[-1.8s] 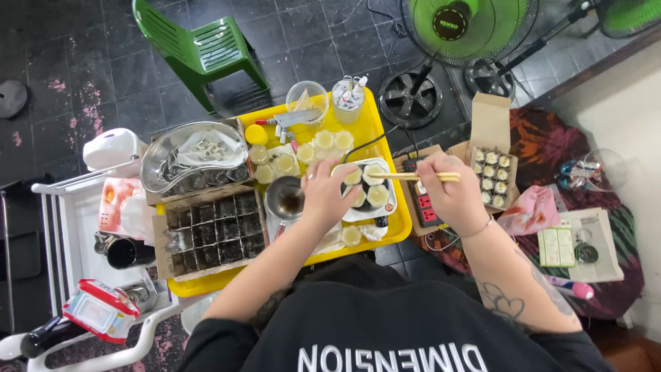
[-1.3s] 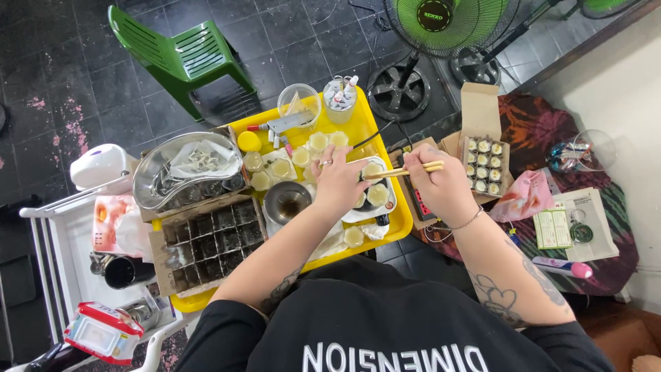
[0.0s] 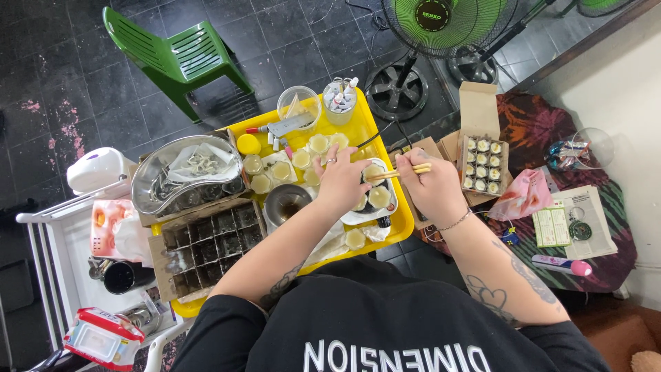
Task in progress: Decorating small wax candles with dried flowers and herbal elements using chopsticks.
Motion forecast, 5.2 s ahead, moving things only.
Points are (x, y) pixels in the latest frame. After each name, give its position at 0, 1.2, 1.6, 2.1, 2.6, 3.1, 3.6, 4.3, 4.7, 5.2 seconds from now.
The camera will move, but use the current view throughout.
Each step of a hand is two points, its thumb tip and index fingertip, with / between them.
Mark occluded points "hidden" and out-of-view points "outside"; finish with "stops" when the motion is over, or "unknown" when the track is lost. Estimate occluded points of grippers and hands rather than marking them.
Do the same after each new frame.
right hand: (399, 160)/(402, 166) (402, 157)/(406, 164) (403, 156)/(407, 166) (399, 160)/(404, 167) (396, 155)/(404, 166) (390, 155)/(396, 164) (386, 162)/(399, 169) stops

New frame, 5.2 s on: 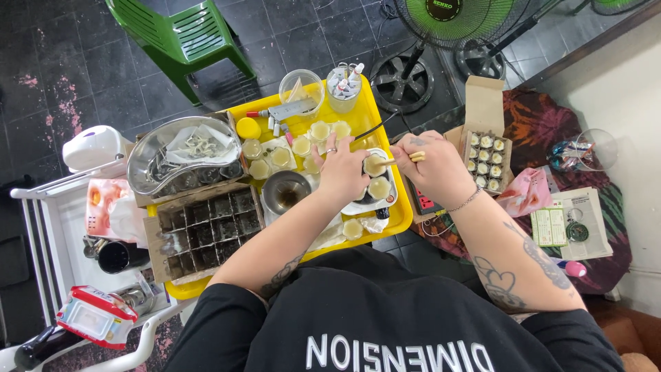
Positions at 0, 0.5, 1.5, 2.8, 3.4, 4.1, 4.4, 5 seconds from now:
pair of wooden chopsticks: (400, 161) (398, 159) (403, 158) (367, 163) (369, 164) stops
left hand: (365, 181)/(369, 158) (365, 181)/(370, 158) (334, 175)/(334, 161) (337, 167)/(348, 155) (338, 178)/(347, 154) (346, 177)/(348, 158) stops
right hand: (393, 153)/(400, 157) (389, 151)/(398, 158) (403, 142)/(410, 155) (358, 154)/(370, 161) (362, 155)/(373, 161) stops

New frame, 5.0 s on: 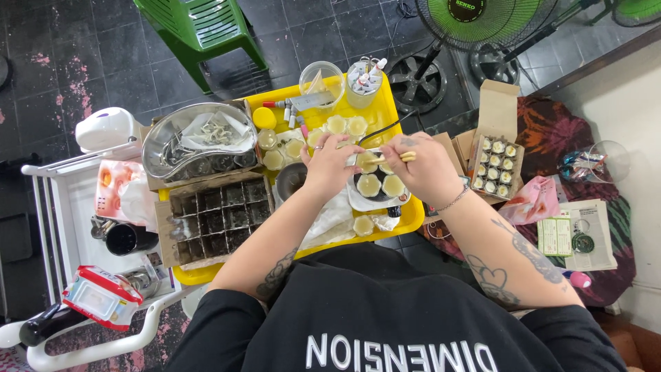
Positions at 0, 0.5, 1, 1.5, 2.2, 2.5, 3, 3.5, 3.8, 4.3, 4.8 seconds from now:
pair of wooden chopsticks: (390, 159) (387, 157) (390, 152) (387, 153) (388, 156) (388, 156) (386, 156) (386, 156) (389, 157) (404, 159) (400, 184)
left hand: (360, 174)/(361, 157) (361, 173)/(362, 154) (361, 172)/(363, 155) (361, 172)/(363, 154) (361, 173)/(363, 155) (361, 173)/(363, 155) (360, 174)/(362, 156) (359, 174)/(363, 157) (360, 174)/(362, 156) (357, 167)/(356, 152) (369, 208)/(353, 182)
right hand: (384, 152)/(389, 156) (377, 152)/(390, 159) (379, 143)/(386, 148) (375, 146)/(385, 150) (375, 155)/(388, 160) (374, 153)/(386, 157) (371, 155)/(383, 157) (376, 150)/(387, 154) (380, 150)/(390, 154) (406, 146)/(410, 154) (400, 174)/(405, 182)

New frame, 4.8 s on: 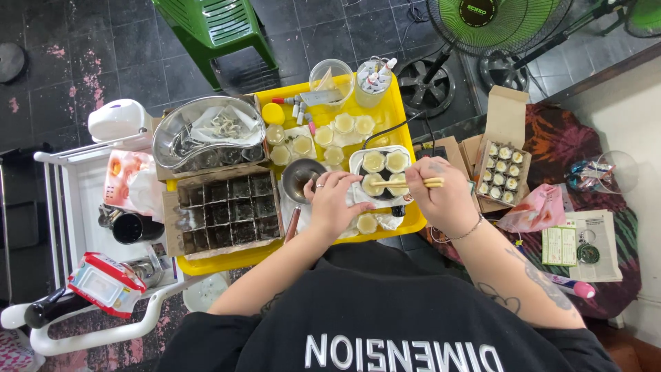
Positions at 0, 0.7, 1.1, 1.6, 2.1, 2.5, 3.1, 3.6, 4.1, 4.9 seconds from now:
pair of wooden chopsticks: (407, 183) (387, 188) (391, 185) (395, 187) (396, 183) (396, 183) (394, 184) (394, 182) (400, 179) (411, 175)
right hand: (407, 172)/(412, 181) (380, 181)/(388, 187) (384, 180)/(391, 184) (389, 179)/(395, 184) (391, 174)/(402, 182) (388, 179)/(394, 184) (385, 181)/(393, 183) (385, 178)/(396, 182) (397, 171)/(402, 177) (419, 161)/(419, 170)

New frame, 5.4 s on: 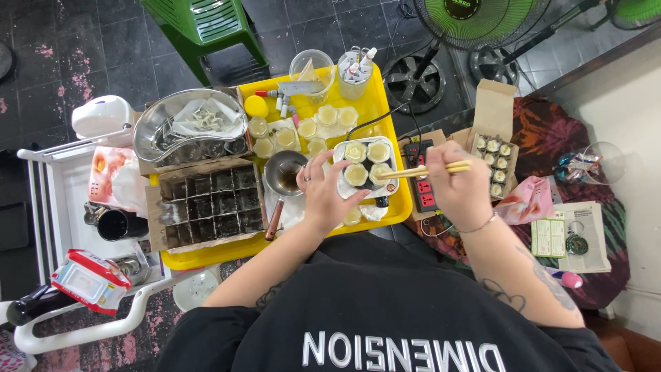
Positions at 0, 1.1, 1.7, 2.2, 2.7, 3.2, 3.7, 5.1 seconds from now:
pair of wooden chopsticks: (423, 170) (396, 174) (399, 173) (400, 173) (396, 177) (392, 178) (396, 171) (397, 170)
left hand: (368, 194)/(349, 165) (375, 190)/(360, 169) stops
right hand: (432, 153)/(430, 164) (392, 164)/(398, 171) (396, 161)/(400, 168) (393, 161)/(400, 169) (389, 168)/(399, 174) (384, 171)/(388, 174) (388, 160)/(397, 167) (393, 160)/(404, 168)

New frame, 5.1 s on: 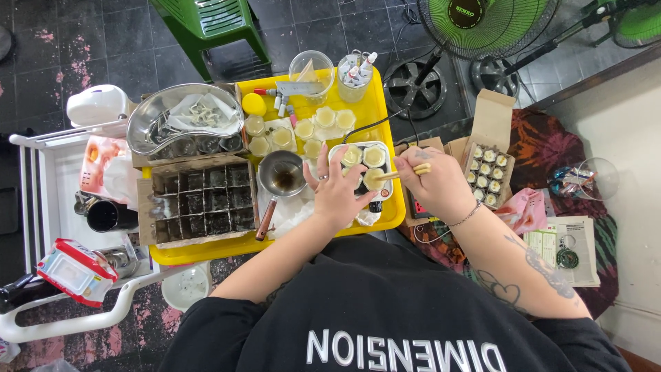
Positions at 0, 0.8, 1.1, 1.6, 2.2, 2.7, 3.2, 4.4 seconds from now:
pair of wooden chopsticks: (401, 174) (425, 183) (431, 186) (434, 189) (434, 189) (432, 188) (440, 177) (432, 193)
small glass cup of pale yellow wax: (374, 157) (374, 157) (374, 157) (374, 157) (394, 156) (396, 140) (350, 158) (344, 198)
left hand: (375, 195)/(362, 173) (384, 199)/(369, 168) (370, 162)/(369, 150) (375, 164)/(399, 146) (376, 166)/(385, 150) (382, 157)/(389, 132) (350, 175)/(348, 148) (344, 213)/(337, 192)
right hand: (397, 164)/(408, 172) (435, 170)/(435, 179) (436, 174)/(437, 184) (436, 177)/(436, 185) (438, 178)/(436, 185) (439, 176)/(437, 182) (449, 164)/(448, 174) (446, 182)/(443, 194)

